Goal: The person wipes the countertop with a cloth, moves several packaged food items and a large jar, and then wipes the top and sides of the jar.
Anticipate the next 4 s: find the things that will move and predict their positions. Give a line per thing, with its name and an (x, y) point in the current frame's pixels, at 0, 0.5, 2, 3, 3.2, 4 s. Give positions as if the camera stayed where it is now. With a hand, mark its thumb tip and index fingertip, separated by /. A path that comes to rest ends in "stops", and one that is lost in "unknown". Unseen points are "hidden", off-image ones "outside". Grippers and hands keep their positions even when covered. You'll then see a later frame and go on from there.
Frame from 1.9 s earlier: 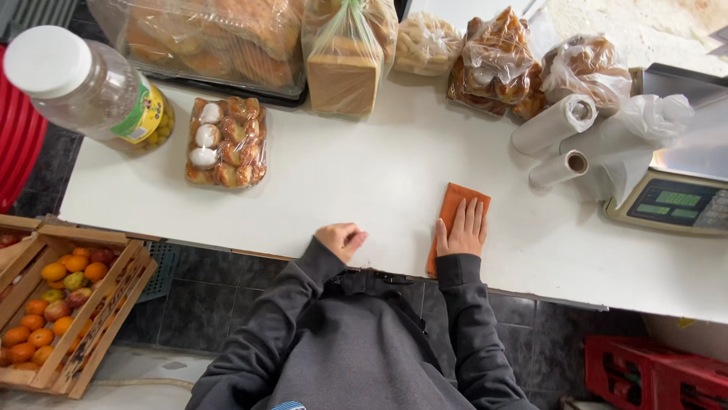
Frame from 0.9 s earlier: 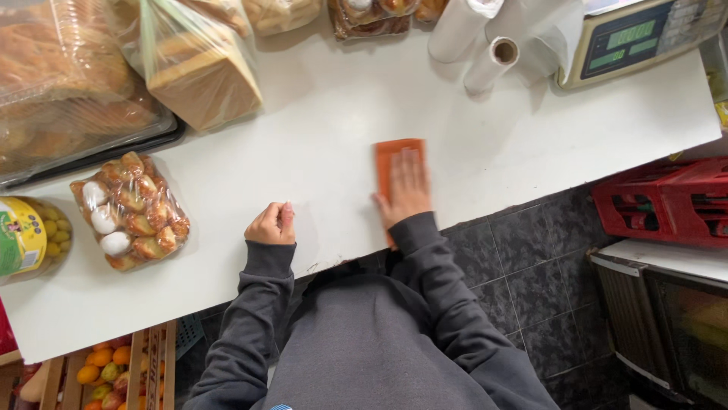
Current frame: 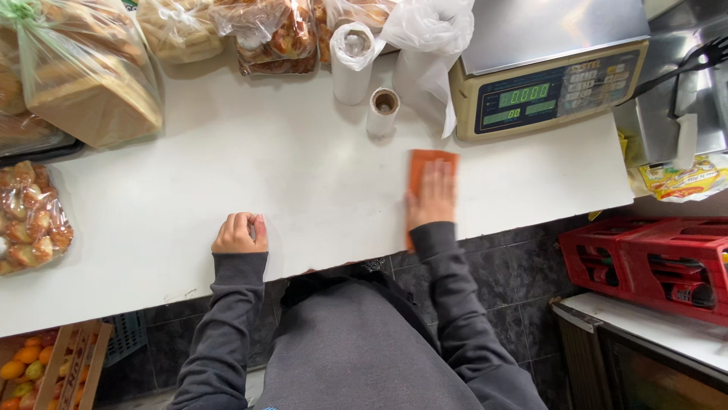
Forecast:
orange cloth: (431, 196) (453, 193) (448, 217) (538, 174) (501, 193) (530, 185)
left hand: (257, 217)/(252, 226) (266, 212)/(261, 222) (288, 206)/(279, 215) (349, 183)/(346, 195) (370, 187)/(366, 199) (405, 193)/(401, 204)
right hand: (406, 193)/(427, 167) (430, 201)/(440, 168) (425, 209)/(451, 185) (510, 173)/(538, 146) (482, 213)/(484, 174) (512, 200)/(516, 165)

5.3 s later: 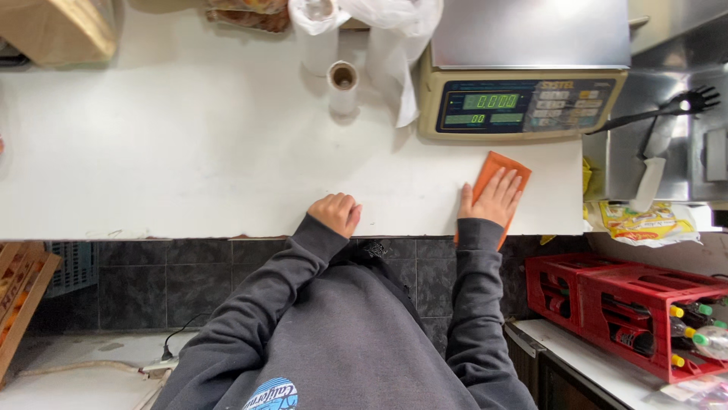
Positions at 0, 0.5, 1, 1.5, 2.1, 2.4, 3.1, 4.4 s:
orange cloth: (494, 196) (279, 211) (239, 190) (103, 187) (151, 169) (92, 160) (148, 151) (190, 129)
left hand: (360, 207)/(348, 212) (304, 198)/(293, 175) (260, 187)/(247, 153) (127, 166)/(75, 147) (174, 162)/(145, 128) (121, 140)/(69, 116) (177, 143)/(142, 109) (222, 113)/(186, 86)
right hand: (463, 185)/(499, 168) (325, 187)/(340, 159) (332, 192)/(360, 166) (324, 195)/(352, 170) (333, 192)/(357, 169) (329, 192)/(357, 167) (328, 193)/(356, 168) (367, 192)/(380, 163)

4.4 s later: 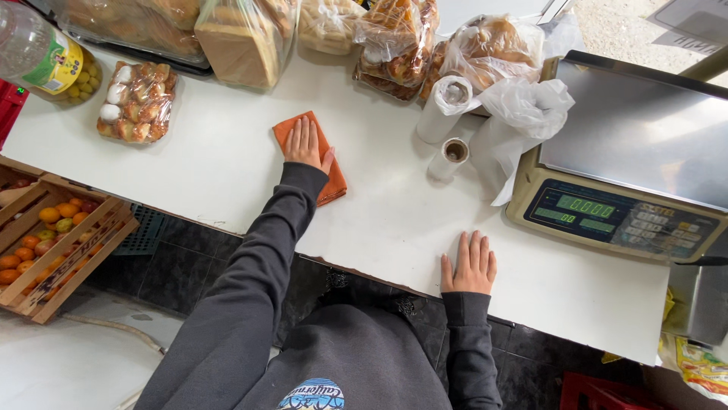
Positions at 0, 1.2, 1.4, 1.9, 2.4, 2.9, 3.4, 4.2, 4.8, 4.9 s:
orange cloth: (308, 158) (293, 195) (293, 196) (294, 194) (296, 198) (299, 201) stops
left hand: (337, 152)/(318, 125) (320, 190)/(301, 160) (320, 191)/(301, 161) stops
right hand: (444, 256)/(464, 234) (431, 220)/(455, 203) (457, 202)/(477, 194) (497, 192)/(505, 192) (473, 165)/(475, 160) (488, 150)/(478, 122) (490, 164)/(481, 153) (474, 152)/(476, 137) (476, 124)/(493, 103) (472, 125)/(492, 103)

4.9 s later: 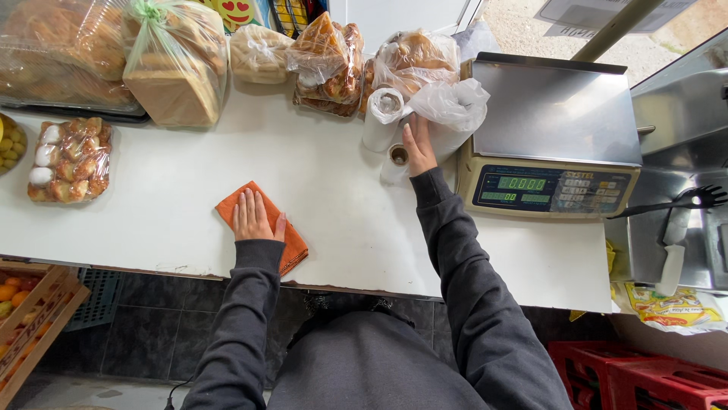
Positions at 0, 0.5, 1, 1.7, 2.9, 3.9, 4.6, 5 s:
orange cloth: (262, 229) (260, 229) (262, 228) (262, 232) (297, 242) (302, 197) (333, 208) (282, 145)
thin plastic bag roll with cardboard core: (396, 163) (396, 163) (449, 179) (446, 172) stops
left hand: (284, 215)/(257, 194) (285, 216)/(258, 194) (285, 217)/(259, 194) (287, 220)/(260, 198) (321, 245)/(314, 208) (318, 198)/(318, 161) (352, 217)/(357, 179) (308, 140)/(287, 112)
right hand: (409, 127)/(422, 105) (382, 170)/(404, 150) (434, 186)/(460, 162) (377, 172)/(381, 162) (364, 206)/(368, 192) (385, 266)/(395, 243) (389, 271)/(397, 247) (391, 272)/(397, 248)

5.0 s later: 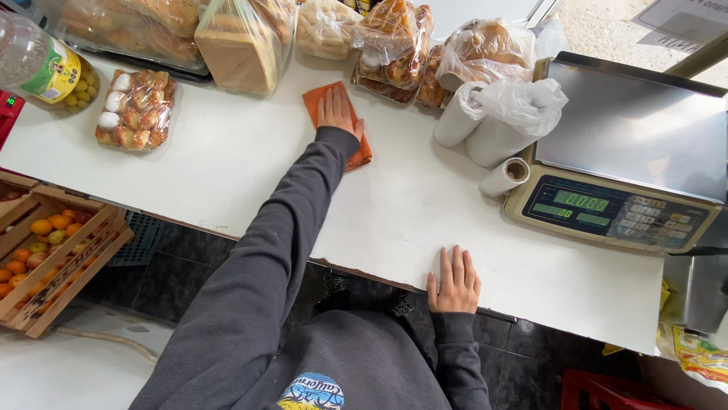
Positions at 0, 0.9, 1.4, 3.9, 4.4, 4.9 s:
orange cloth: (338, 126) (401, 182) (421, 265) (273, 167) (342, 222) (232, 136)
left hand: (365, 125)/(349, 94) (427, 184)/(420, 153) (435, 273)/(447, 238) (299, 163)/(276, 135) (359, 245)/(367, 198) (264, 128)/(229, 103)
right hand: (431, 273)/(442, 250) (511, 293)/(535, 271) (513, 294)/(536, 270) unknown

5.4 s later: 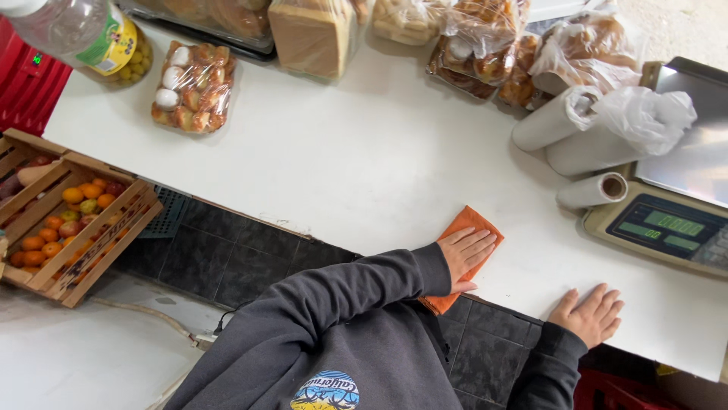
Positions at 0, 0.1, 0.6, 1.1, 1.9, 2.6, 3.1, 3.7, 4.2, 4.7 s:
orange cloth: (460, 259) (458, 252) (366, 141) (524, 283) (429, 226) (586, 305) (522, 272) (667, 338) (545, 292) outside
left hand: (474, 283)/(491, 236) (474, 275)/(491, 230) (398, 143)/(378, 109) (546, 293)/(556, 254) (459, 224)/(444, 193) (611, 307)/(613, 271) (478, 207)/(479, 180) (481, 211)/(477, 180) (487, 210)/(476, 180) (509, 247)/(494, 220)
right hand: (575, 291)/(607, 286) (575, 292)/(607, 286) (570, 291)/(604, 286) (570, 298)/(604, 288) (571, 318)/(601, 297) (590, 314)/(613, 295) (506, 255)/(530, 233) (644, 310)/(679, 303) (528, 289)/(547, 258) (705, 315)/outside

